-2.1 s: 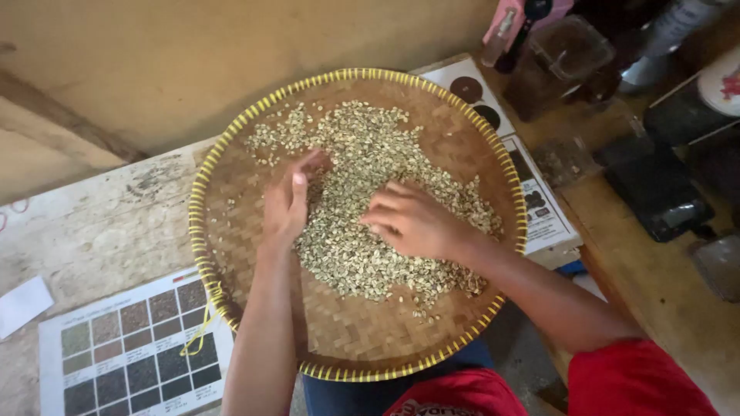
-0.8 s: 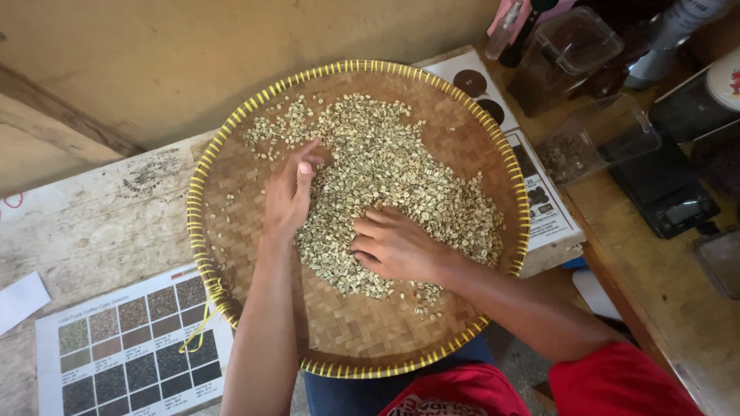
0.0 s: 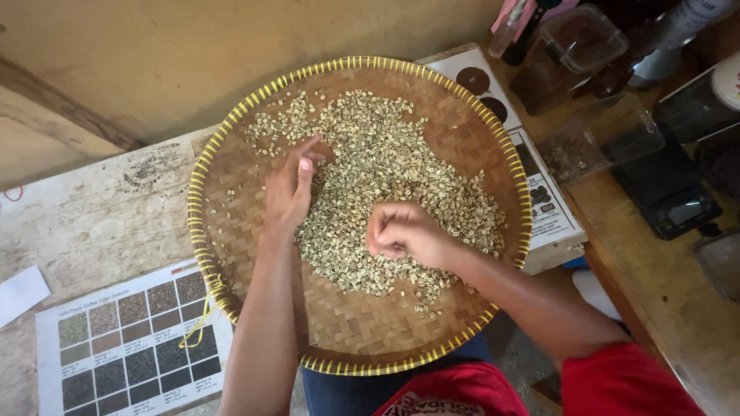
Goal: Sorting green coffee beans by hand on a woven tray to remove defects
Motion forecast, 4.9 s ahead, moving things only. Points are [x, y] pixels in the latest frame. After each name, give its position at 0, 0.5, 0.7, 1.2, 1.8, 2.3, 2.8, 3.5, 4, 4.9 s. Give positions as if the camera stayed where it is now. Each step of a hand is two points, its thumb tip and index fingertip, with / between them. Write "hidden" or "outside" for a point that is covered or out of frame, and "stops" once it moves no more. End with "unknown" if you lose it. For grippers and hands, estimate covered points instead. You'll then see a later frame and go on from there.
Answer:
left hand: [304, 158]/[319, 136] [306, 159]/[319, 136] [304, 159]/[319, 136] [301, 161]/[316, 138] [301, 160]/[317, 138] [301, 159]/[317, 136] [302, 159]/[317, 137] [304, 160]/[316, 138] [343, 169]/[345, 146] [352, 179]/[351, 162]
right hand: [381, 235]/[379, 242] [392, 237]/[391, 259] [381, 253]/[381, 275] [366, 280]/[361, 279] [362, 277]/[357, 280] [363, 280]/[356, 285] [363, 270]/[355, 273] [378, 239]/[385, 248] [381, 228]/[371, 221] [446, 170]/[444, 172]

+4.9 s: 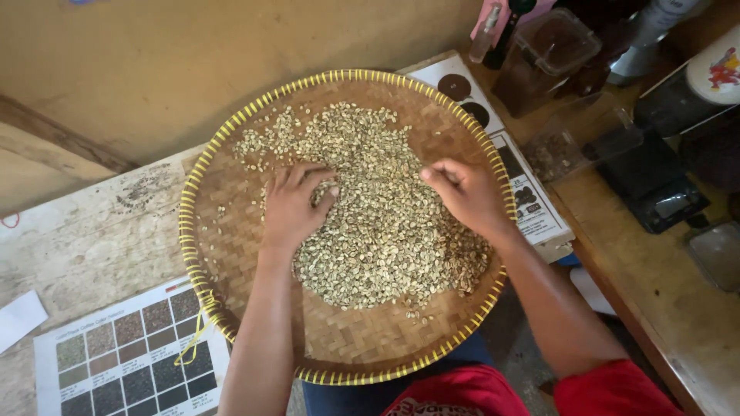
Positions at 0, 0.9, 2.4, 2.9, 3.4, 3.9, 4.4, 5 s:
left hand: [338, 189]/[337, 171] [341, 191]/[338, 174] [327, 180]/[321, 154] [323, 180]/[317, 153] stops
right hand: [428, 175]/[427, 177] [456, 235]/[450, 229] [412, 203]/[410, 198] [393, 199]/[384, 194] [394, 207]/[390, 201] [391, 203]/[385, 197] [392, 204]/[391, 200] [387, 197]/[388, 198]

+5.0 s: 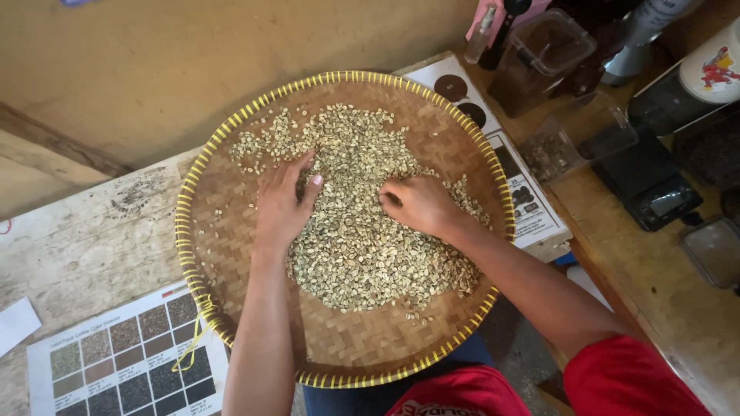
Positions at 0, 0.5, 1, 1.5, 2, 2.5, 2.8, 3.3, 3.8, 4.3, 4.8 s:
pile of green coffee beans: [364, 210] [364, 210] [364, 210] [364, 210] [364, 210] [367, 202] [360, 201] [360, 196] [371, 196] [364, 203] [373, 203]
left hand: [320, 179]/[314, 153] [321, 178]/[314, 151] [323, 179]/[316, 154] [321, 180]/[317, 157] [316, 182]/[309, 156] [279, 172]/[272, 148] [259, 167]/[260, 146] [224, 170]/[230, 150] [234, 168]/[238, 152] [242, 167]/[234, 146] [323, 177]/[309, 154]
right hand: [385, 198]/[387, 199] [414, 167]/[410, 184] [442, 160]/[452, 189] [579, 100]/[581, 122] [444, 195]/[441, 181] [326, 323]/[306, 304] [330, 224]/[317, 206] [267, 293]/[265, 272] [305, 212]/[308, 181] [374, 159]/[375, 151] [380, 159]/[377, 143]

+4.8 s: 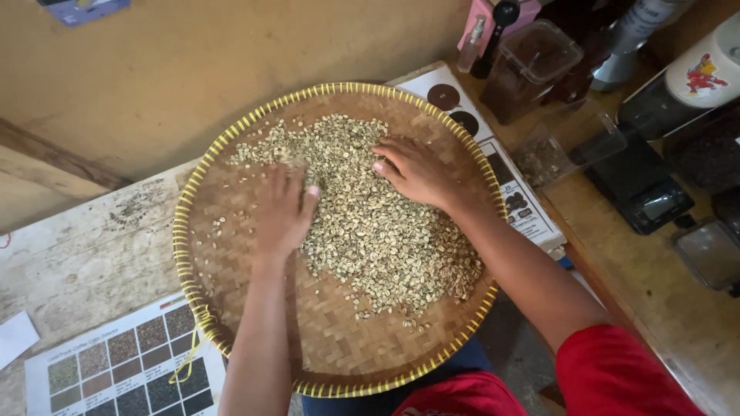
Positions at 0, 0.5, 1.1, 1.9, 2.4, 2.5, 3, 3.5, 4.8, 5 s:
left hand: [318, 187]/[305, 164] [303, 186]/[318, 175] [308, 182]/[310, 167] [307, 180]/[309, 165] stops
right hand: [374, 167]/[372, 152] [384, 159]/[380, 140] [366, 241]/[365, 236] [355, 259]/[357, 254] [353, 270]/[350, 272] [353, 275]/[353, 275] [349, 277]/[350, 275] [353, 273]/[354, 266] [356, 250]/[356, 252] [409, 214]/[404, 212]

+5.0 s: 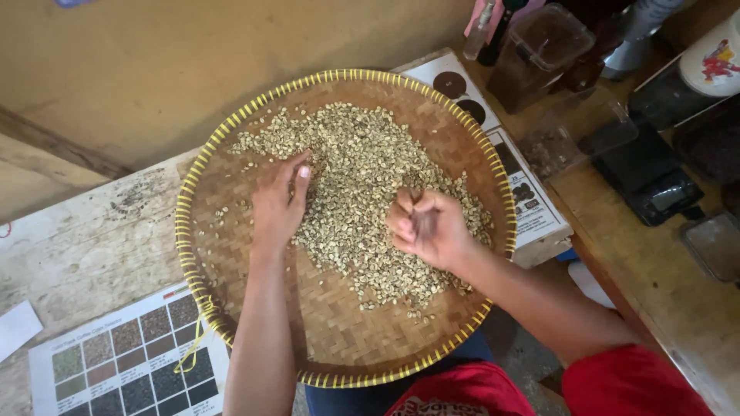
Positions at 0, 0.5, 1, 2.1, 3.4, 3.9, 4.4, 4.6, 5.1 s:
left hand: [306, 169]/[310, 153] [292, 165]/[284, 157] [339, 179]/[335, 164] [223, 177]/[245, 160] [275, 170]/[268, 151] [279, 170]/[273, 150] [369, 203]/[367, 184] [354, 202]/[354, 183] [349, 194]/[354, 176]
right hand: [416, 207]/[410, 205] [378, 202]/[377, 213] [366, 201]/[367, 206] [333, 242]/[334, 248] [366, 211]/[360, 211] [362, 218]/[357, 209] [371, 201]/[360, 197] [385, 190]/[377, 186] [383, 197]/[377, 192]

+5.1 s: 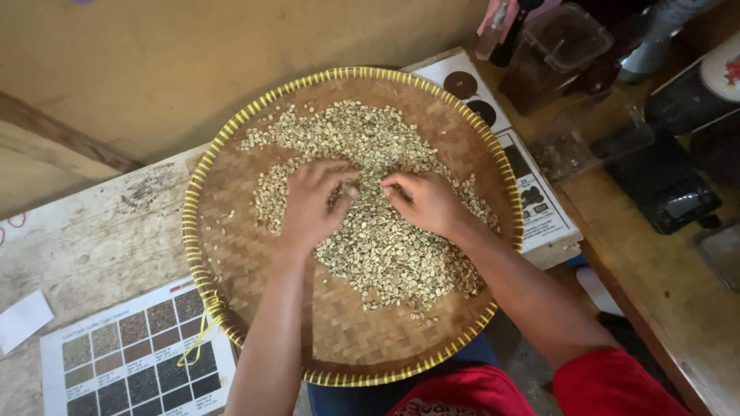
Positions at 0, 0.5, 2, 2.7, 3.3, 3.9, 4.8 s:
left hand: [355, 191]/[361, 174] [365, 206]/[367, 180] [338, 186]/[335, 166] stops
right hand: [389, 196]/[383, 190] [380, 204]/[376, 198] [383, 169]/[377, 181] [385, 161]/[361, 175] [372, 209]/[365, 204] [371, 208]/[368, 205] [374, 191]/[381, 213]

